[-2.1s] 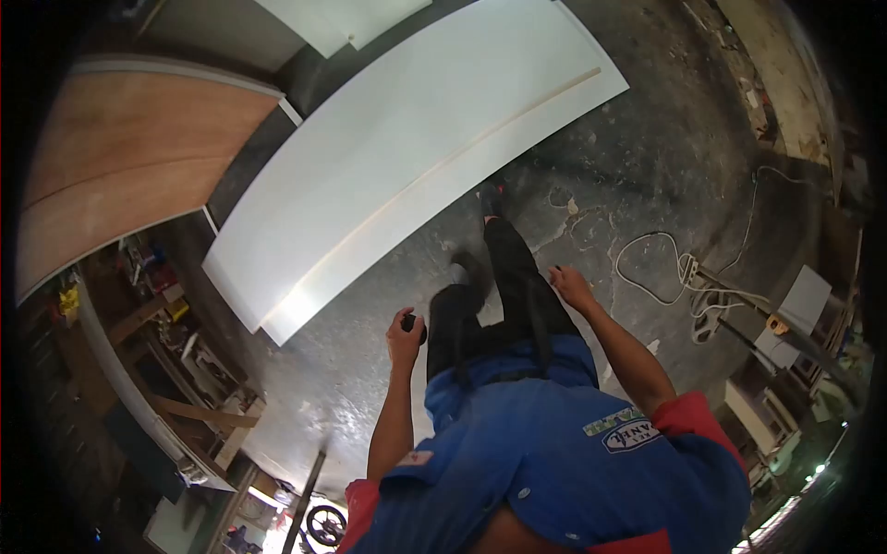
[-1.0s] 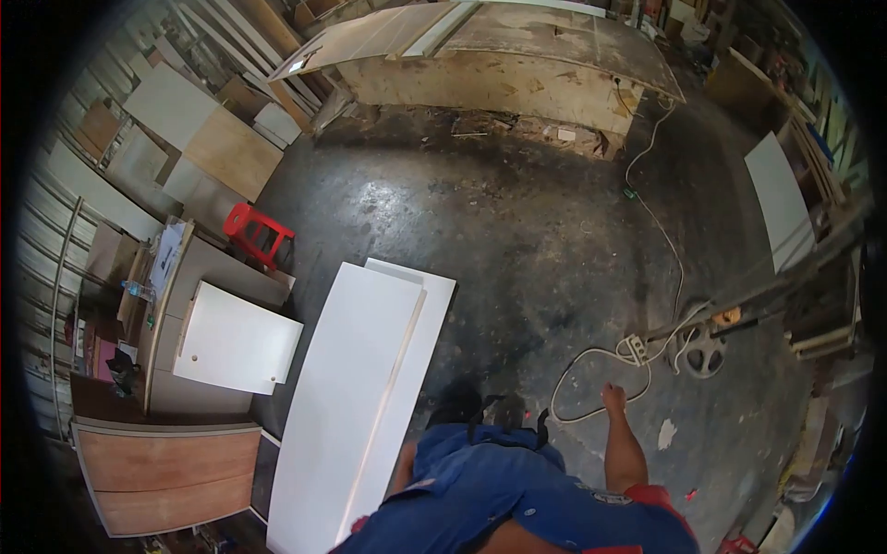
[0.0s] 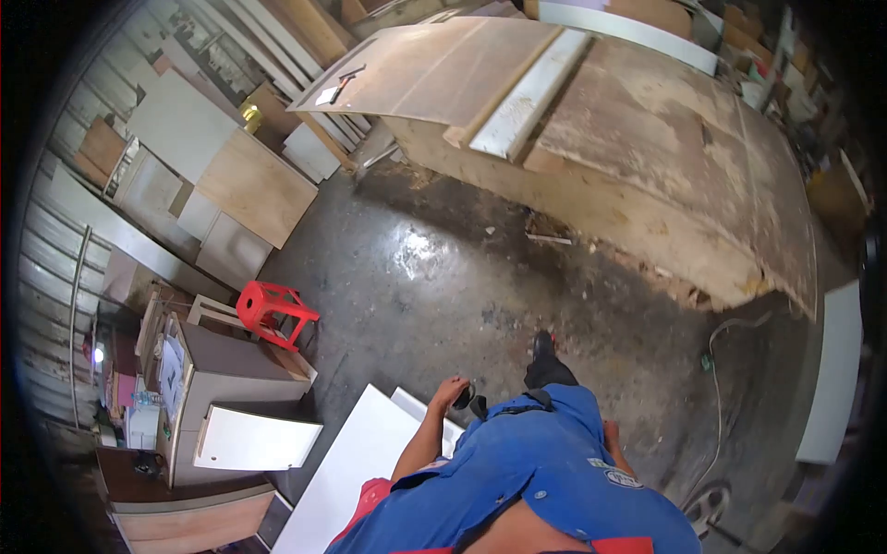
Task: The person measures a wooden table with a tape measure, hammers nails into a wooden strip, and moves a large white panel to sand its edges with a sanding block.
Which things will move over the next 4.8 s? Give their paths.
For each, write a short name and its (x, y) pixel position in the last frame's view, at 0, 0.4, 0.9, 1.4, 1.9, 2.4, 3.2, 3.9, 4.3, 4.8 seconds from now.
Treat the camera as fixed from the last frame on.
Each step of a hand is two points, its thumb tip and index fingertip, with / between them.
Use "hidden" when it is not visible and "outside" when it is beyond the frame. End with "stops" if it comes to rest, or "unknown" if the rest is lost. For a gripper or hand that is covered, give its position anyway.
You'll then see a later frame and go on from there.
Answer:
black tape measure with yellow blade: (462, 396) (427, 308) (453, 153) (379, 138) (323, 131) (298, 125) (299, 131) (298, 137) (315, 116) (362, 132)
long white saw fence with wooden edges and crosspiece: (531, 90) (531, 90) (522, 80) (457, 71) (389, 70) (358, 64) (354, 67) (365, 76) (479, 15) (479, 15)
left hand: (468, 378)/(467, 384) (426, 286)/(430, 292) (461, 138)/(461, 145) (389, 128)/(386, 132) (332, 126)/(328, 129) (309, 118)/(306, 121) (307, 120)/(307, 125) (307, 128)/(306, 131) (325, 109)/(330, 112) (373, 127)/(384, 137)
right hand: (594, 417)/(598, 421) (567, 194)/(567, 208) (555, 140)/(555, 150) (461, 134)/(461, 142) (377, 137)/(375, 142) (351, 121)/(351, 128) (352, 126)/(355, 135) (352, 122)/(357, 130) (337, 115)/(337, 123) (352, 124)/(371, 131)

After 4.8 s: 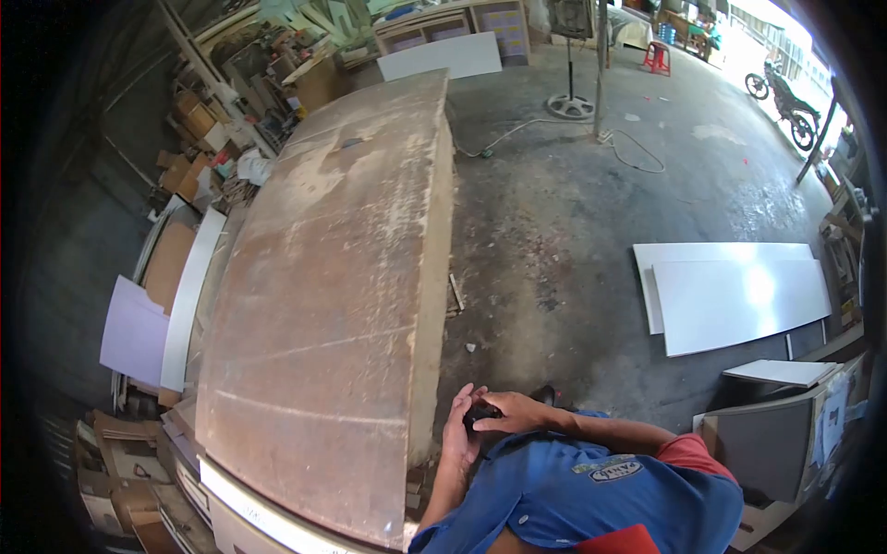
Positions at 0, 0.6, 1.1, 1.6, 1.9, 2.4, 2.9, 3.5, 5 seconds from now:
black tape measure with yellow blade: (480, 414) (501, 254) (532, 145) (500, 87) (466, 80) (453, 79) (421, 74) (421, 83) (404, 75)
left hand: (466, 396)/(471, 382) (492, 253)/(494, 253) (412, 145)/(406, 140) (352, 57)/(340, 61) outside outside outside outside (350, 180)/(356, 180)
right hand: (477, 427)/(472, 400) (494, 250)/(501, 252) (532, 158)/(533, 154) (499, 89)/(496, 89) (464, 81)/(459, 82) (450, 79)/(448, 82) (421, 73)/(416, 80) (422, 81)/(416, 89) (413, 86)/(404, 88)

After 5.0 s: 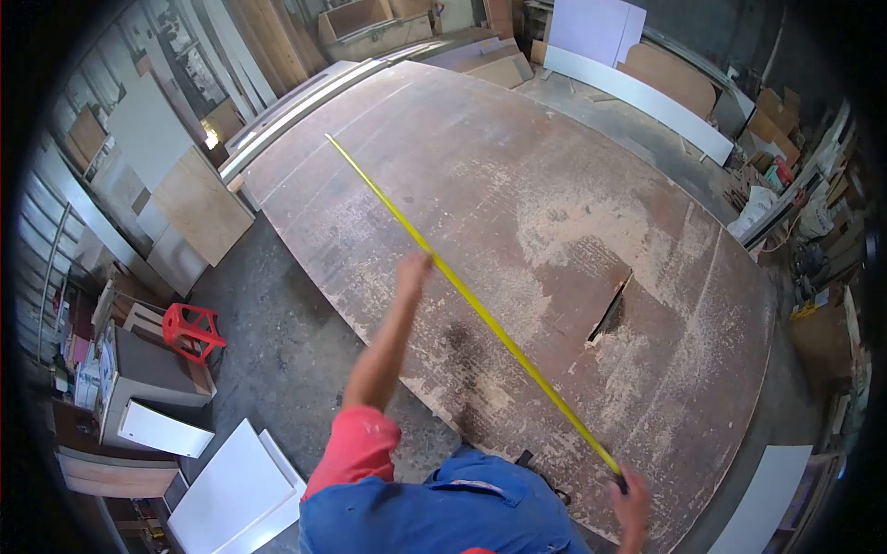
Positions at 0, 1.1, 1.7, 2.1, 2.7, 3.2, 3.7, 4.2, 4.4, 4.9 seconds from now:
black tape measure with yellow blade: (621, 482) (650, 367) (670, 377) (636, 350) (629, 344) (652, 365) stops
left hand: (427, 249)/(430, 259) (497, 251)/(485, 236) (495, 251)/(485, 234) (494, 250)/(486, 233) (499, 250)/(487, 233) (500, 249)/(486, 234) (498, 258)/(484, 238) (499, 259)/(490, 239) (498, 259)/(494, 238) (501, 258)/(500, 240)
right hand: (615, 483)/(625, 465) (644, 369)/(648, 359) (663, 385)/(665, 378) (632, 350)/(634, 343) (624, 347)/(628, 336) (644, 374)/(648, 362) stops

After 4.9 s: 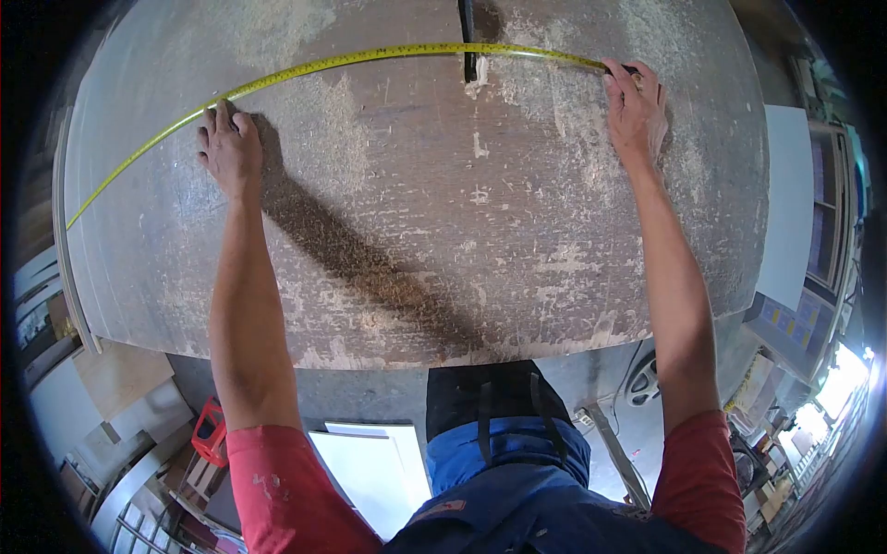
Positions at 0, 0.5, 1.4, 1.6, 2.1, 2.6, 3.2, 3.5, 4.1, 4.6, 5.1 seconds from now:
black tape measure with yellow blade: (624, 72) (622, 71) (610, 66) (607, 63) (606, 65) (606, 66) (604, 74) (602, 73) (601, 73) (606, 73) (608, 73)
right hand: (610, 76)/(606, 59) (607, 77)/(606, 59) (600, 64)/(597, 48) (595, 65)/(596, 49) (597, 61)/(595, 49) (602, 68)/(606, 62) (600, 67)/(606, 59) (602, 69)/(609, 63) (594, 61)/(596, 51) stops

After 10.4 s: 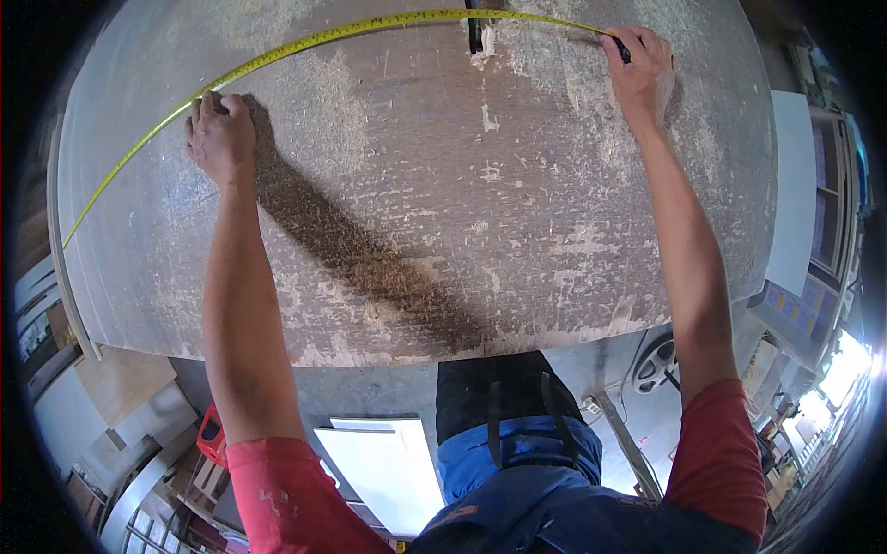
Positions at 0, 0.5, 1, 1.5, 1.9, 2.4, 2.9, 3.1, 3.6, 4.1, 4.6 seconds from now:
right hand: (605, 35)/(609, 25) (607, 38)/(607, 28) (612, 43)/(617, 42) (611, 43)/(615, 42) (602, 37)/(604, 30) stops

